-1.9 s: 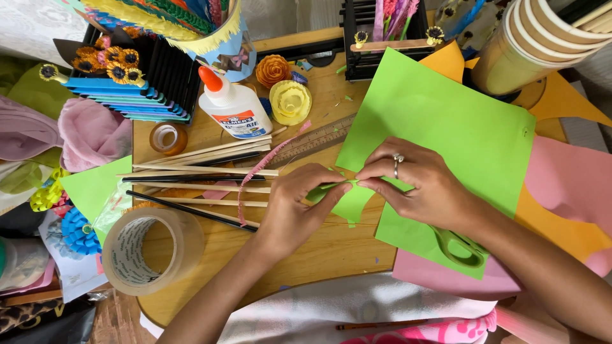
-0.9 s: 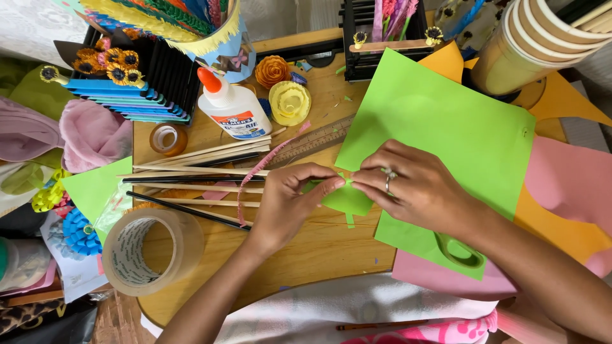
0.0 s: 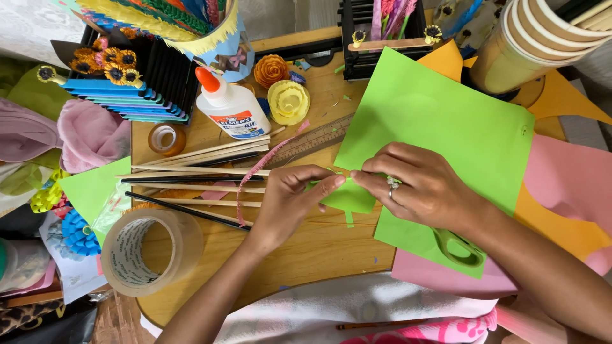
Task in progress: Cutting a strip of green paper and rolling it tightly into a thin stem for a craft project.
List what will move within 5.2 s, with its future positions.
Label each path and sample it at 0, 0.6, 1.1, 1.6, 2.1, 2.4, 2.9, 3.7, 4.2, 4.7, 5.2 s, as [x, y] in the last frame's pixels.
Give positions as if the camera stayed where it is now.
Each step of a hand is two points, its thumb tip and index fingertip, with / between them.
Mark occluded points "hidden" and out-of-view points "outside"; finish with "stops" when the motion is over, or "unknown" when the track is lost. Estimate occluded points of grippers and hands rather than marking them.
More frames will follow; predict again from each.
small piece of green paper: [347, 192] [347, 193] [349, 192] [346, 185] [347, 186] [347, 187] [344, 187] [341, 183] [343, 183] stops
left hand: [344, 181]/[347, 184] [341, 181]/[347, 181] [342, 178]/[346, 184] [335, 171]/[338, 176] [339, 173]/[341, 176] [337, 179]/[339, 179] [336, 184]/[337, 179] [336, 177]/[334, 175] [338, 179]/[337, 175] [337, 177]/[335, 175] [335, 178]/[335, 182]
right hand: [362, 173]/[364, 185] [362, 181]/[352, 178] [360, 177]/[355, 179] [368, 177]/[358, 166] [367, 169]/[358, 168] [360, 168]/[352, 170] [358, 172]/[348, 177] [359, 171]/[346, 171] [360, 175]/[354, 170] stops

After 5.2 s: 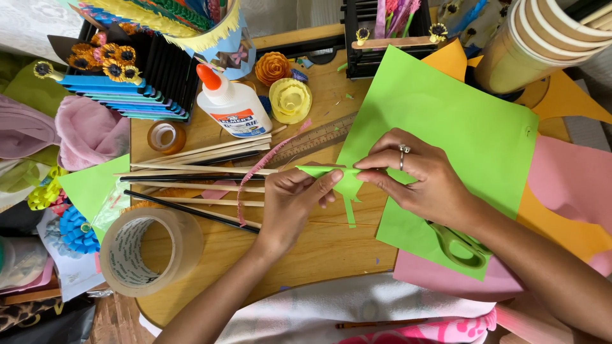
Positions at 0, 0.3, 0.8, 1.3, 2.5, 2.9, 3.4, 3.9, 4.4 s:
left hand: [337, 178]/[336, 181] [337, 177]/[337, 175] [337, 175]/[341, 169] [340, 177]/[339, 169] [340, 175]/[337, 168] [338, 174]/[335, 167] [334, 171]/[332, 161] [329, 168]/[330, 158] [336, 177]/[329, 167]
right hand: [361, 172]/[354, 169] [359, 179]/[354, 169] [362, 167]/[356, 169] [360, 170]/[356, 164] [354, 184]/[347, 171] [358, 173]/[352, 166] [356, 171]/[351, 168] [364, 163]/[354, 161] [359, 172]/[350, 169]

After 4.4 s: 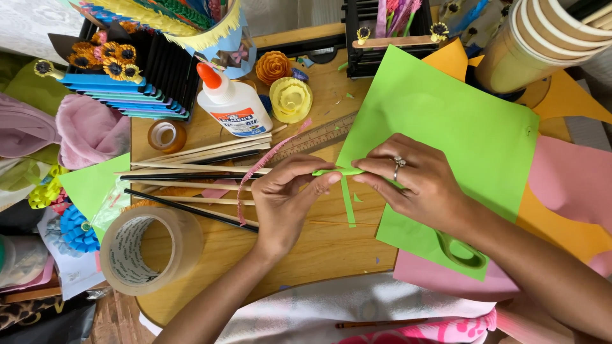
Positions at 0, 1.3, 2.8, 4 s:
small piece of green paper: [348, 172] [325, 184] [327, 171] [347, 195]
left hand: [337, 176]/[330, 166] [337, 177]/[356, 149] [289, 120]/[322, 61] [320, 181]/[331, 98]
right hand: [360, 170]/[351, 168] [351, 197]/[338, 198] [361, 233]/[342, 168] [348, 188]/[331, 126]

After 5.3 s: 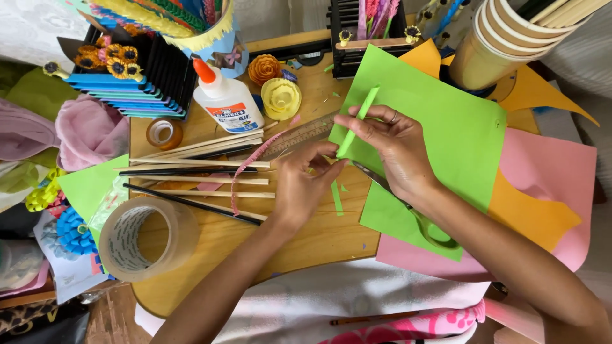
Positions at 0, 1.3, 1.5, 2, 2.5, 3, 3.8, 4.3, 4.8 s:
small piece of green paper: [357, 122] [359, 127] [364, 120] [361, 128] [360, 131] [365, 126] [363, 124] [362, 123] [337, 147]
left hand: [344, 161]/[336, 147] [338, 163]/[348, 168] [351, 169]/[342, 156] [330, 150]/[325, 150] [324, 148]/[326, 157] [335, 153]/[337, 146] [326, 153]/[330, 158] [339, 162]/[348, 168] [336, 156]/[335, 140]
right hand: [351, 123]/[351, 109] [349, 140]/[346, 132] [352, 133]/[356, 128] [351, 138]/[354, 135] [343, 141]/[347, 131] [355, 135]/[356, 135] [350, 134]/[353, 132] [353, 135]/[353, 131] [333, 165]/[337, 157]

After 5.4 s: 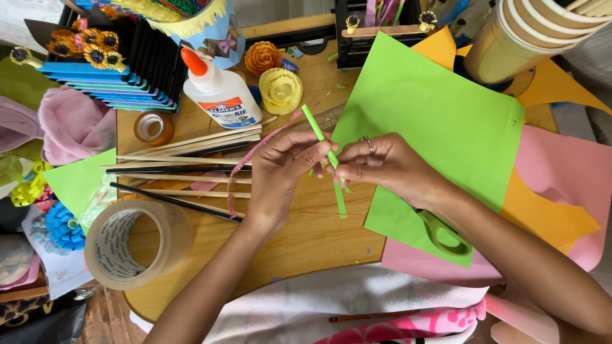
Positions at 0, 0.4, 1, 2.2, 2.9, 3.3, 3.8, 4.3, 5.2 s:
small piece of green paper: [322, 140] [318, 141] [323, 146] [335, 146] [339, 165] [339, 165] [340, 162] stops
left hand: [329, 147]/[329, 136] [332, 147]/[322, 132] [332, 156]/[328, 146] [328, 146]/[325, 141] [331, 153]/[332, 161] [341, 155]/[341, 155] [340, 155]/[339, 145] [334, 155]/[337, 150] [328, 147]/[333, 157]
right hand: [336, 176]/[329, 171] [337, 168]/[333, 147] [335, 173]/[335, 134] [357, 135]/[354, 118] [349, 148]/[345, 133] [348, 143]/[342, 144] [350, 144]/[343, 144] [348, 145]/[342, 141] [358, 141]/[348, 147]

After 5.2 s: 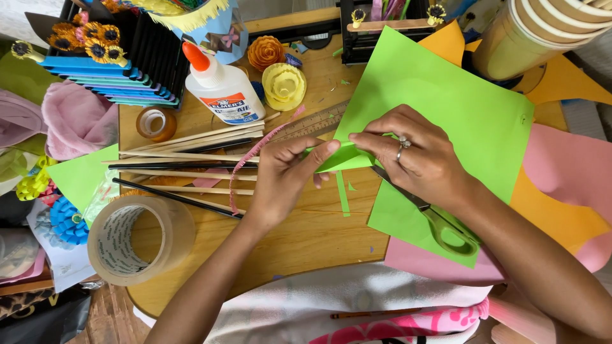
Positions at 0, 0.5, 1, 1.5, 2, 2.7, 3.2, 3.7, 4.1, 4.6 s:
left hand: [334, 145]/[338, 155] [336, 150]/[340, 144] [340, 152]/[347, 148] [342, 155]/[352, 150] [336, 149]/[343, 142] [342, 160]/[342, 151] [341, 155]/[342, 160] [341, 160]/[335, 155] [338, 158]/[341, 153] [345, 161]/[345, 170]
right hand: [364, 139]/[354, 145] [361, 142]/[349, 137] [361, 146]/[350, 140] [360, 143]/[353, 139] [368, 139]/[360, 133] [357, 154]/[349, 142] [363, 142]/[359, 136] [363, 148]/[357, 140] [360, 152]/[355, 141] [364, 155]/[351, 147]

